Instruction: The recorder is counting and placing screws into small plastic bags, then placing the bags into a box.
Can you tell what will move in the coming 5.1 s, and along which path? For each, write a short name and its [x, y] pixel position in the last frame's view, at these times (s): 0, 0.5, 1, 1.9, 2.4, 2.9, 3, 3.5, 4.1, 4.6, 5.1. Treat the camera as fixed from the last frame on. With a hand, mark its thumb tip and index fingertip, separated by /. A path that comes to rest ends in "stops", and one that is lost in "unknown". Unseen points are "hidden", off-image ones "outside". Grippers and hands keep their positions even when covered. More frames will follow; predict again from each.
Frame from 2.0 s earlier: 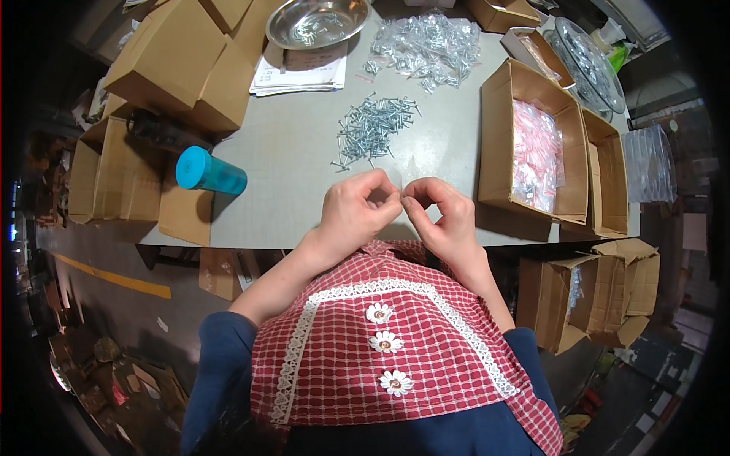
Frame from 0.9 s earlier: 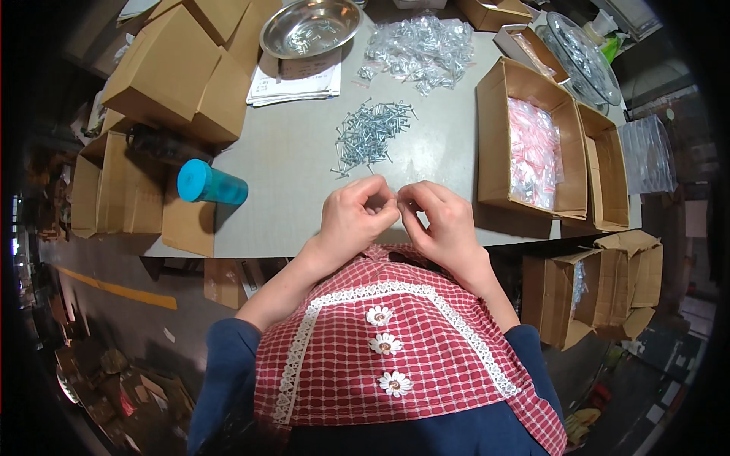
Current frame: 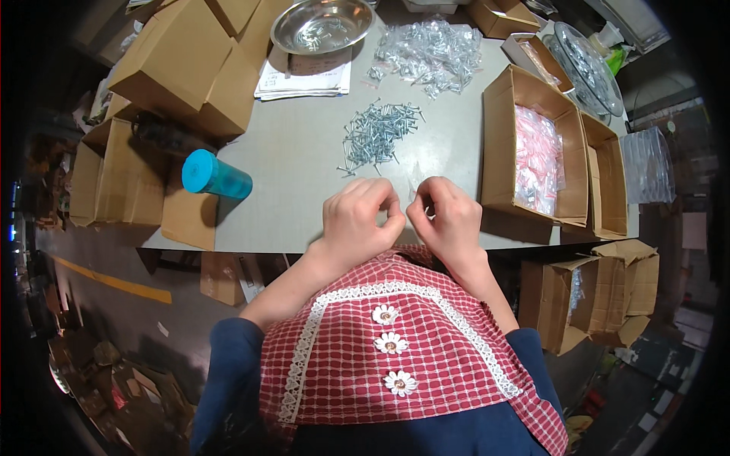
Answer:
small clear zip bag: [406, 210] [398, 203] [367, 194] [390, 182] [389, 180] [387, 185] [386, 184] [381, 185] [391, 210] [389, 211] [416, 218]
small bunch of silver screws: hidden hidden [388, 155] [401, 175] [393, 175] [388, 184] [387, 184] [381, 185] [391, 213] [389, 213] [413, 223]
left hand: [390, 211]/[388, 207] [396, 211]/[402, 187] [375, 200]/[367, 183] [401, 189]/[393, 168] [391, 188]/[389, 168] [396, 192]/[388, 173] [395, 192]/[386, 173] [387, 195]/[380, 175] [385, 188]/[381, 179] [377, 211]/[382, 195] [412, 206]/[409, 205]
right hand: [416, 199]/[423, 198] [410, 199]/[414, 202] [383, 162]/[399, 154] [407, 173]/[403, 165] [400, 181]/[398, 165] [416, 181]/[420, 165] [419, 174]/[422, 165] [394, 180]/[395, 174] [410, 180]/[412, 177] [407, 214]/[402, 205] [425, 208]/[424, 205]

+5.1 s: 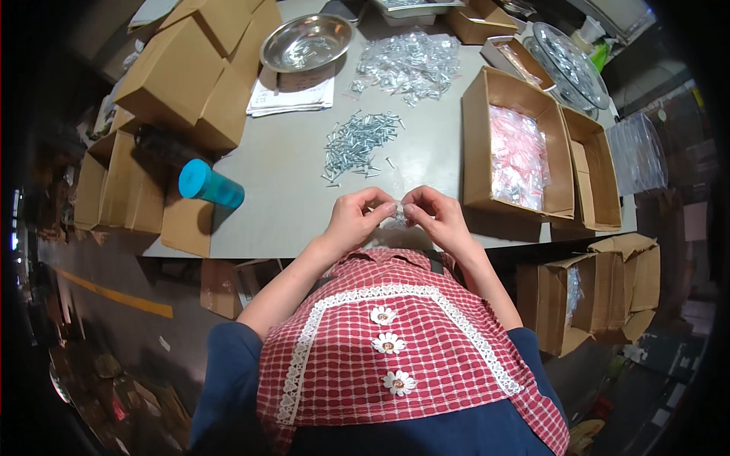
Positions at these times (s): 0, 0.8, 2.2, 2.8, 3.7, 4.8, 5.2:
small clear zip bag: [397, 219] [564, 243] hidden hidden hidden hidden hidden
small clear zip bag: hidden hidden [453, 188] [418, 199] [392, 196] [345, 202] [351, 200]
small bunch of silver screws: [395, 223] [559, 243] hidden hidden hidden hidden hidden
small bunch of silver screws: hidden hidden hidden hidden hidden [400, 162] [384, 180]
left hand: [393, 208]/[391, 207] [528, 206]/[520, 204] [446, 182]/[443, 177] [414, 193]/[404, 188] [383, 210]/[389, 182] [355, 207]/[346, 192] [361, 206]/[354, 190]
right hand: [406, 209]/[406, 207] [563, 252]/[558, 254] [461, 193]/[456, 188] [411, 205]/[425, 211] [392, 196]/[399, 180] [401, 176]/[403, 171] [389, 186]/[393, 181]

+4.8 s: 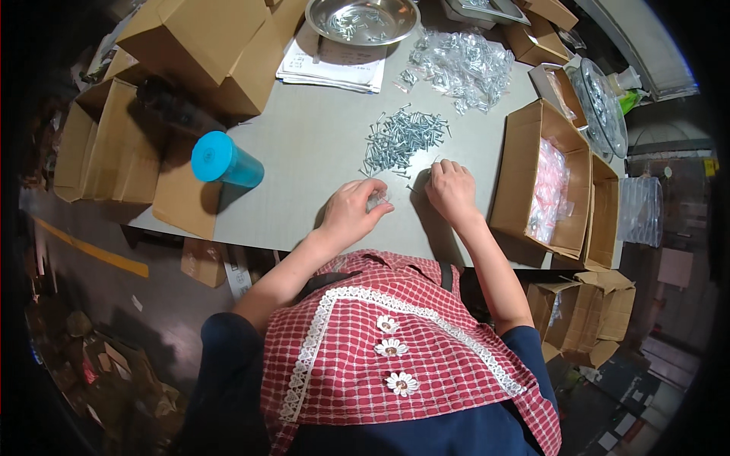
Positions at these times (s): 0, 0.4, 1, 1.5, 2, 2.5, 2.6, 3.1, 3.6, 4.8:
small clear zip bag: [378, 201] [385, 200] [384, 198] [379, 194] [389, 198] [399, 196] [401, 195] [412, 200] [430, 200] [441, 205]
small bunch of silver screws: [435, 166] [420, 184] [422, 179] [409, 176] [395, 193] [404, 192] [402, 193] [415, 197] [430, 200] [440, 207]
left hand: [388, 208]/[380, 190] [394, 209]/[391, 191] [396, 205]/[391, 186] [389, 204]/[386, 184] [391, 203]/[397, 182] [403, 203]/[407, 182] [404, 203]/[408, 182] [412, 207]/[418, 186] [429, 209]/[435, 187] [439, 196]/[438, 190]
right hand: [433, 181]/[437, 176] [424, 192]/[428, 187] [417, 186]/[428, 182] [413, 186]/[417, 183] [406, 204]/[406, 192] [413, 195]/[414, 185] [420, 194]/[422, 185] [429, 197]/[429, 185] [443, 205]/[447, 192] [448, 202]/[455, 188]

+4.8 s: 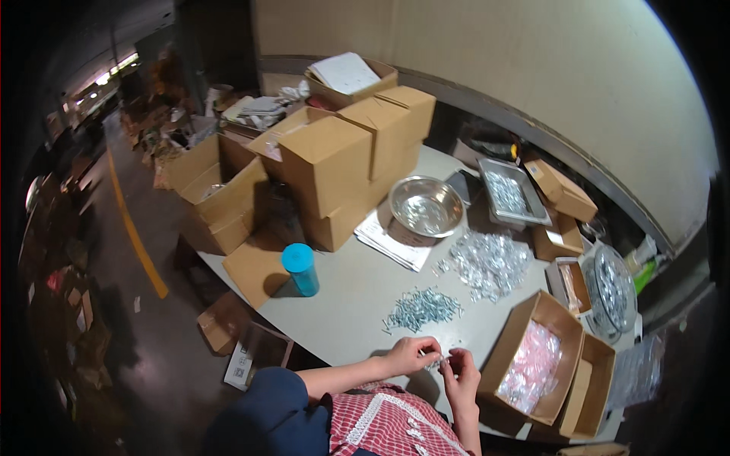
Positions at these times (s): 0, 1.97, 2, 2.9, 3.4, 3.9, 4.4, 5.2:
small clear zip bag: hidden [504, 384] [506, 384] [528, 406] [477, 389] [444, 378] [425, 385] [412, 359]
empty open cardboard box: [589, 385] [573, 387] [572, 387] [583, 395] stops
left hand: [437, 356]/[438, 353] [506, 385]/[503, 376] [509, 387]/[506, 379] [529, 402]/[526, 398] [478, 383]/[476, 382] [446, 374]/[441, 366] [426, 382]/[417, 384] [404, 366]/[413, 354]
right hand: [443, 363]/[452, 354] [579, 423]/[578, 422] [574, 424]/[573, 423] [526, 422]/[529, 413] [479, 394]/[477, 399] [437, 382]/[442, 391] [425, 382]/[428, 390] [413, 359]/[422, 349]

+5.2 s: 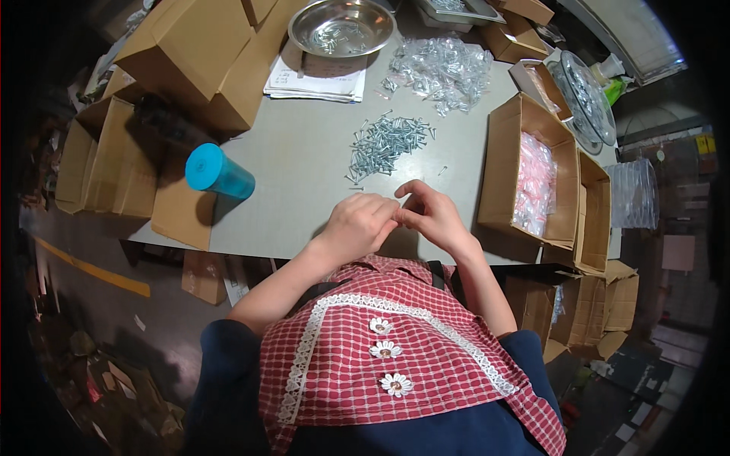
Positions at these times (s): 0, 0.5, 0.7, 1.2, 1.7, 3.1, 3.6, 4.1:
small clear zip bag: [398, 212] [359, 206] [368, 206] [399, 197] [402, 193] [398, 197] [403, 200] [434, 185]
small bunch of silver screws: hidden [398, 170] [414, 174] [426, 178] [405, 192] [398, 197] [403, 201] [433, 185]
left hand: [392, 225]/[397, 206] [371, 208]/[365, 193] [380, 207]/[373, 189] [409, 206]/[408, 183] [408, 206]/[408, 182] [397, 203]/[401, 183] [401, 207]/[406, 184] [404, 192]/[405, 173]
right hand: [399, 212]/[404, 195] [400, 184]/[406, 177] [414, 181]/[420, 176] [426, 184]/[425, 179] [414, 197]/[412, 176] [412, 196]/[411, 186] [411, 202]/[412, 195] [449, 194]/[451, 190]

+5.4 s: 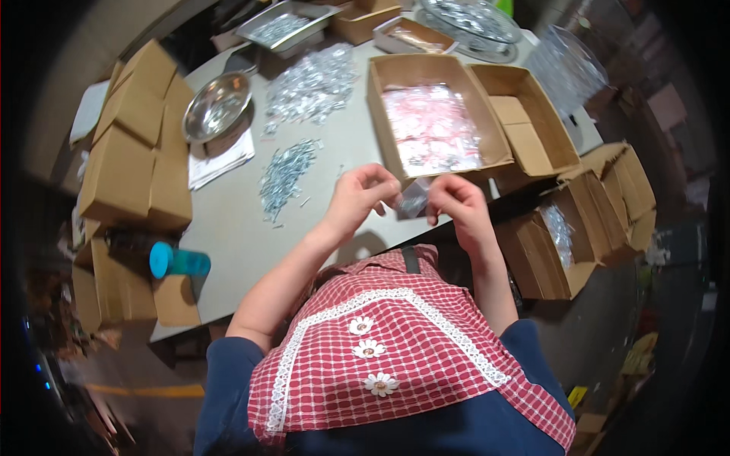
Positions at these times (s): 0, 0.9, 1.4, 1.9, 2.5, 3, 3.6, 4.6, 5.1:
small clear zip bag: hidden [435, 132] [433, 150] [385, 159] [345, 199] [339, 221] [337, 227] [301, 230] [282, 238]
small bunch of silver screws: hidden hidden hidden hidden hidden hidden hidden [352, 165] [309, 194]
left hand: [395, 186]/[394, 190] [440, 131]/[431, 134] [435, 141]/[428, 153] [379, 146]/[400, 189] [340, 198]/[338, 198] [321, 204]/[314, 195] [333, 230]/[331, 237] [310, 232]/[301, 224] [291, 235]/[282, 226]
right hand: [432, 193]/[433, 201] [514, 218]/[514, 209] [445, 150]/[444, 138] [395, 164]/[391, 159] [349, 200]/[351, 201] [339, 224]/[354, 224] [336, 223]/[346, 222] [355, 165]/[362, 161] [316, 199]/[319, 193]

